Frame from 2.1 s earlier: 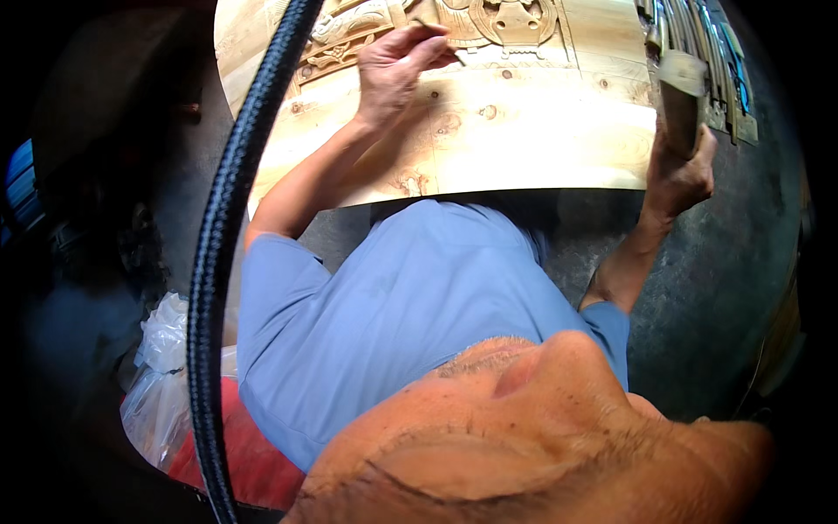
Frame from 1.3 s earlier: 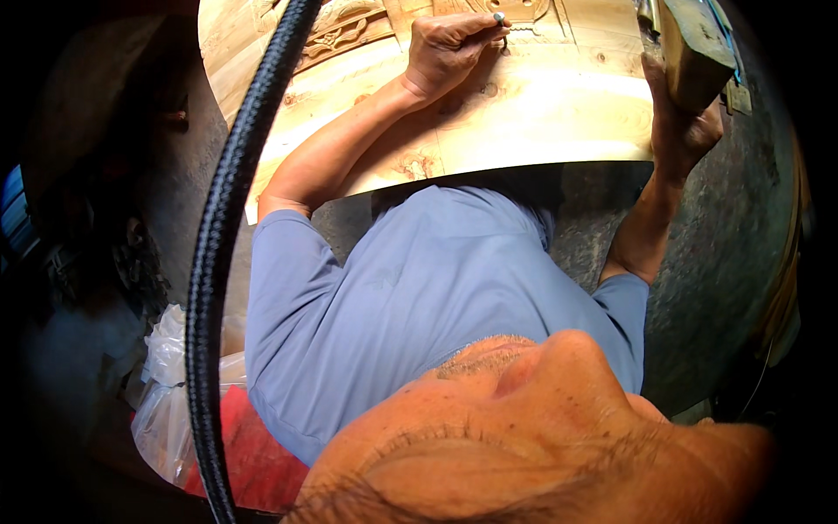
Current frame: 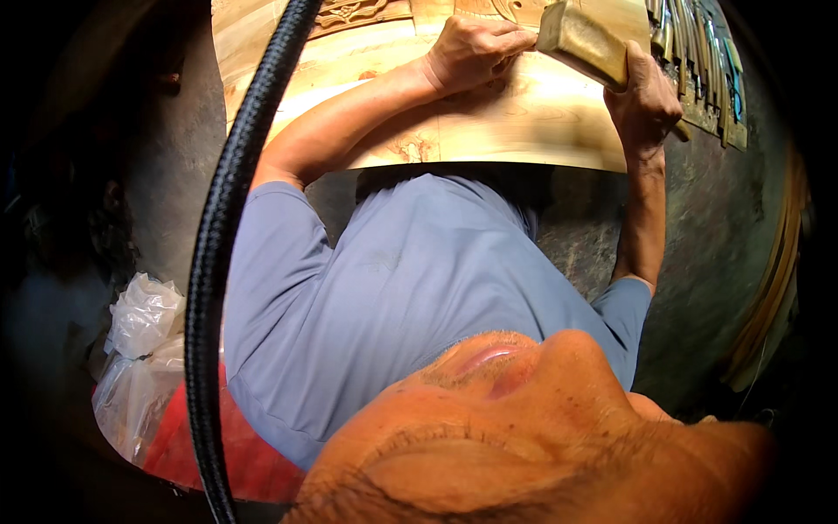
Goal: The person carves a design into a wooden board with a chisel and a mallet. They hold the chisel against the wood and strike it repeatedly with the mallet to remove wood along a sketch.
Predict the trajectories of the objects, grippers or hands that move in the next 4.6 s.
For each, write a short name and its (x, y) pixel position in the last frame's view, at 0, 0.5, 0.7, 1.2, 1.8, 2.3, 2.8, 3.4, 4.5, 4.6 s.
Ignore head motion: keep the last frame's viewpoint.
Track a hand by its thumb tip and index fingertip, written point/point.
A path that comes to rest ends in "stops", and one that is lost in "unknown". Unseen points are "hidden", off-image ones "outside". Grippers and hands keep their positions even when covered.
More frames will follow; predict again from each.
wooden mallet: (592, 52) (624, 64) (650, 72) (626, 68) (620, 67) (616, 66) (665, 88) (616, 50) (653, 77) (653, 77)
thin metal chisel: (528, 43) (537, 41) (520, 27) (518, 26) (524, 36) (526, 36) (532, 34) (533, 35) (540, 35) (540, 36)
left hand: (524, 47)/(531, 42) (524, 44)/(528, 40) (520, 37)/(519, 28) (520, 37)/(519, 24) (519, 44)/(521, 35) (505, 52)/(517, 32) (505, 47)/(519, 29) (503, 51)/(509, 24) (523, 52)/(529, 38) (523, 52)/(530, 37)
right hand: (616, 63)/(625, 42) (639, 65)/(660, 57) (647, 82)/(674, 77) (630, 77)/(659, 67) (625, 80)/(650, 67) (626, 76)/(649, 62) (651, 81)/(696, 92) (637, 64)/(649, 41) (639, 70)/(680, 74) (640, 70)/(683, 75)

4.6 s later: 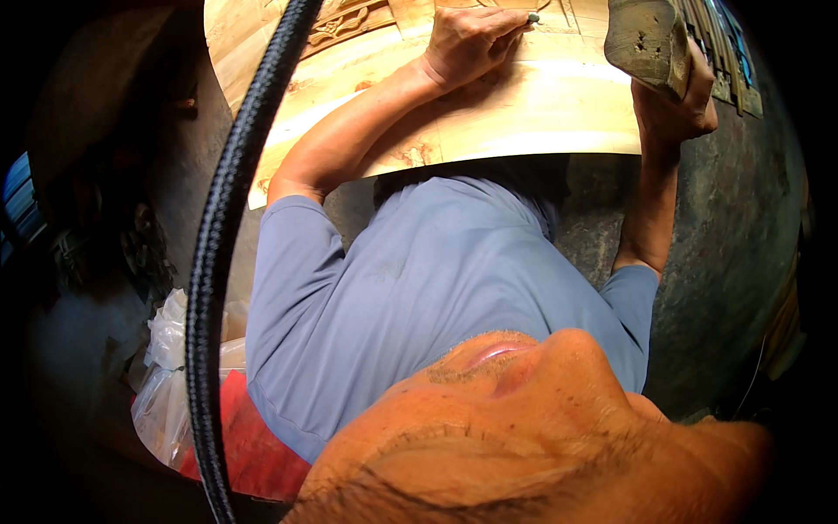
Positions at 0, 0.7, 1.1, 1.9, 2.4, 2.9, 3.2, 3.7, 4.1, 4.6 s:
wooden mallet: (649, 46) (598, 17) (627, 25) (633, 42) (635, 40) (620, 21) (616, 21) (709, 56) (639, 21) (617, 16)
thin metal chisel: (529, 21) (532, 21) (534, 24) (534, 13) (548, 20) (550, 22) (550, 22) (446, 17) (482, 15) (487, 14)
left hand: (514, 41)/(519, 24) (528, 32)/(530, 25) (529, 29)/(524, 27) (524, 29)/(525, 14) (530, 32)/(544, 16) (524, 35)/(539, 5) (546, 27)/(545, 20) (451, 25)/(454, 19) (483, 29)/(483, 19) (482, 32)/(482, 20)
right hand: (635, 40)/(678, 38) (628, 24)/(635, 5) (648, 38)/(657, 19) (637, 48)/(658, 35) (642, 45)/(665, 35) (645, 32)/(655, 15) (648, 39)/(656, 20) (650, 43)/(677, 40) (614, 28)/(650, 12) (605, 29)/(637, 9)

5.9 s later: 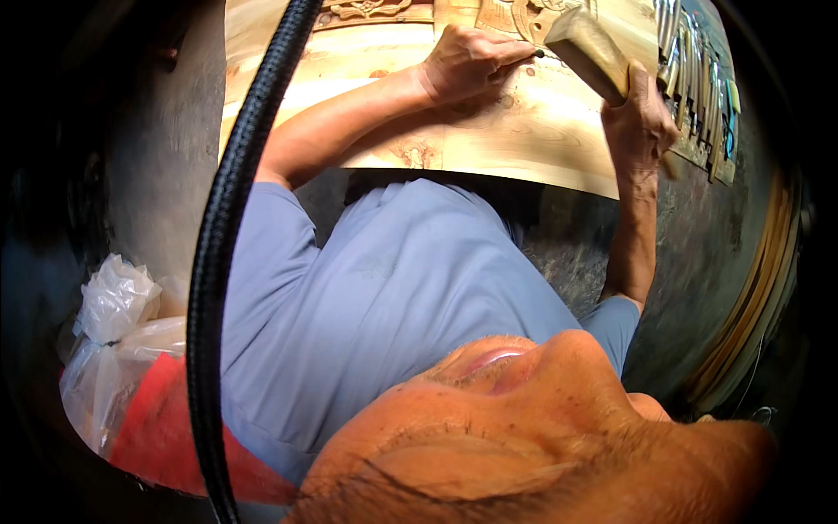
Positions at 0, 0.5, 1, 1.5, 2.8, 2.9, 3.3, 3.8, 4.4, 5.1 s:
wooden mallet: (593, 60) (614, 113) (595, 122) (592, 126) (730, 180) (731, 180) (700, 129) (693, 115) (568, 69) (622, 82)
thin metal chisel: (533, 54) outside outside outside hidden hidden hidden hidden hidden hidden
metal carving chisel: hidden hidden hidden hidden (475, 35) (483, 37) (492, 40) (499, 43) (506, 52) (510, 54)
left hand: (525, 63)/(529, 54) outside outside outside (475, 41)/(482, 33) (480, 44)/(487, 37) (492, 49)/(493, 38) (484, 57)/(497, 42) (480, 58)/(498, 48) (489, 57)/(509, 44)
right hand: (635, 78)/(635, 67) (626, 132)/(645, 115) (612, 146)/(623, 115) (607, 148)/(621, 118) (704, 138)/(721, 133) (715, 139)/(728, 132) (676, 105)/(686, 90) (642, 84)/(654, 82) (591, 84)/(606, 52) (596, 72)/(610, 48)

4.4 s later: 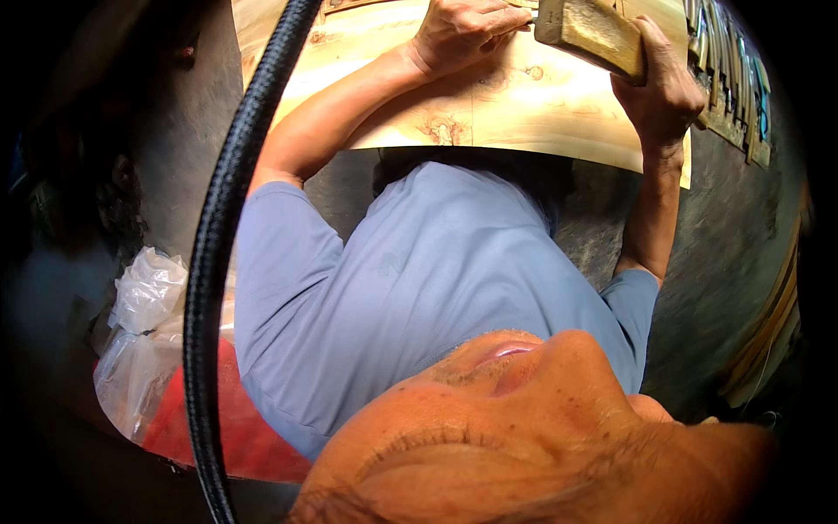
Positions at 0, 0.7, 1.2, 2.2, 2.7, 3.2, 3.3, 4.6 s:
wooden mallet: (596, 37) (653, 50) (630, 48) (605, 24) (614, 30) (612, 32) (611, 32) (601, 21)
metal carving chisel: (529, 21) (533, 23) (534, 11) (544, 21) outside (503, 6) (505, 8) (478, 6)
left hand: (503, 29)/(520, 17) (512, 26)/(531, 12) (524, 26)/(529, 10) (534, 16)/(557, 4) (476, 12)/(480, 0) (497, 26)/(496, 5) (495, 27)/(497, 9) (468, 20)/(476, 6)
right hand: (621, 52)/(633, 18) (625, 39)/(637, 14) (634, 53)/(665, 45) (646, 51)/(651, 32) (633, 56)/(647, 30) (628, 54)/(643, 30) (630, 56)/(644, 31) (615, 40)/(627, 18)

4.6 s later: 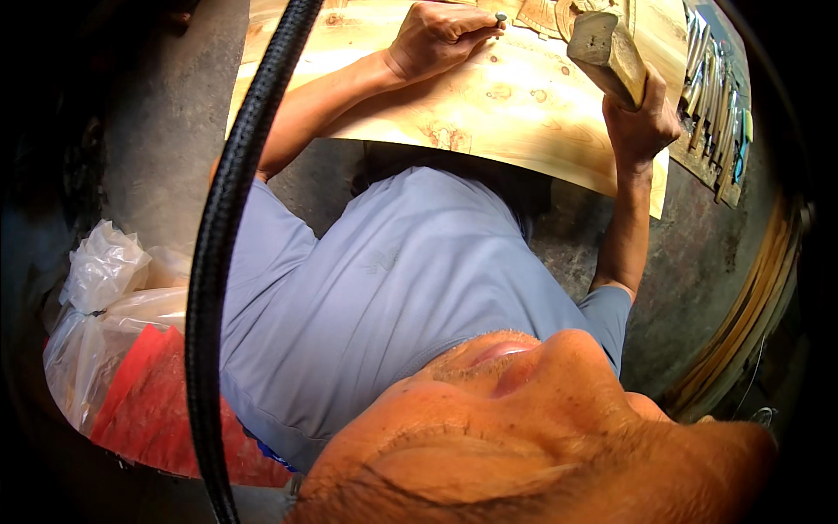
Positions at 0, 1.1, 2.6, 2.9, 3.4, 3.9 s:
wooden mallet: (610, 60) (681, 84) (596, 45) (633, 57) (615, 34) (592, 38)
metal carving chisel: (500, 24) (519, 33) (505, 25) (507, 25) (498, 19) (488, 15)
left hand: (488, 35)/(498, 23) (481, 50)/(504, 24) (470, 46)/(495, 23) (472, 43)/(501, 17) (478, 31)/(495, 19) (478, 28)/(485, 20)
right hand: (618, 80)/(636, 63) (647, 64)/(688, 80) (607, 70)/(624, 48) (616, 54)/(656, 56) (624, 56)/(637, 45) (604, 60)/(616, 40)

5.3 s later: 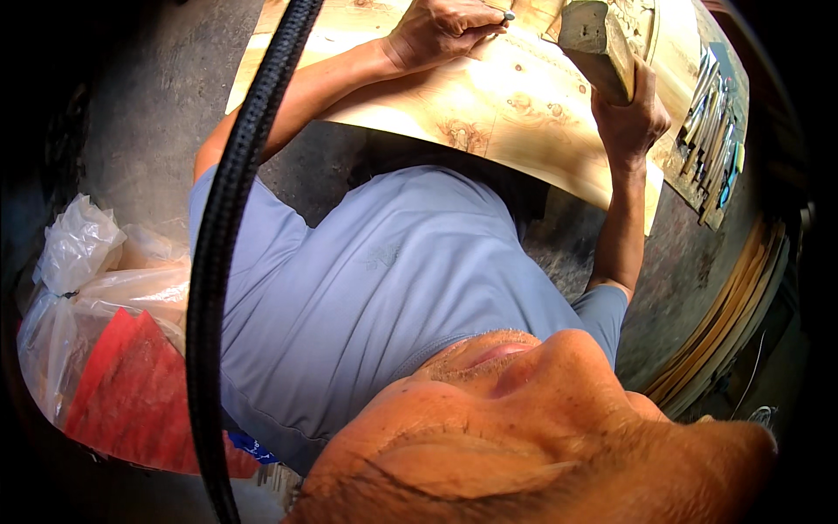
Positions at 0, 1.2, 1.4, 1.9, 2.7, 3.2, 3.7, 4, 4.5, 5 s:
wooden mallet: (598, 50) (607, 45) (596, 38) (611, 38) (589, 32) (579, 34) (570, 43) (606, 22) (572, 25) (595, 22)
metal carving chisel: (505, 20) (483, 6) (492, 12) (502, 17) (475, 11) (478, 17) (482, 21) (464, 5) (461, 6) (466, 10)
left hand: (495, 24)/(507, 19) (468, 18)/(482, 7) (480, 21)/(490, 11) (483, 24)/(501, 12) (464, 26)/(475, 15) (462, 24)/(474, 14) (469, 21)/(484, 11) (454, 17)/(467, 5) (455, 18)/(460, 6) (454, 26)/(463, 8)
right hand: (600, 75)/(624, 57) (613, 68)/(635, 55) (601, 62)/(624, 46) (606, 57)/(641, 49) (592, 58)/(618, 42) (584, 60)/(607, 44) (585, 39)/(595, 37) (603, 48)/(625, 38) (579, 51)/(602, 34) (590, 40)/(620, 27)

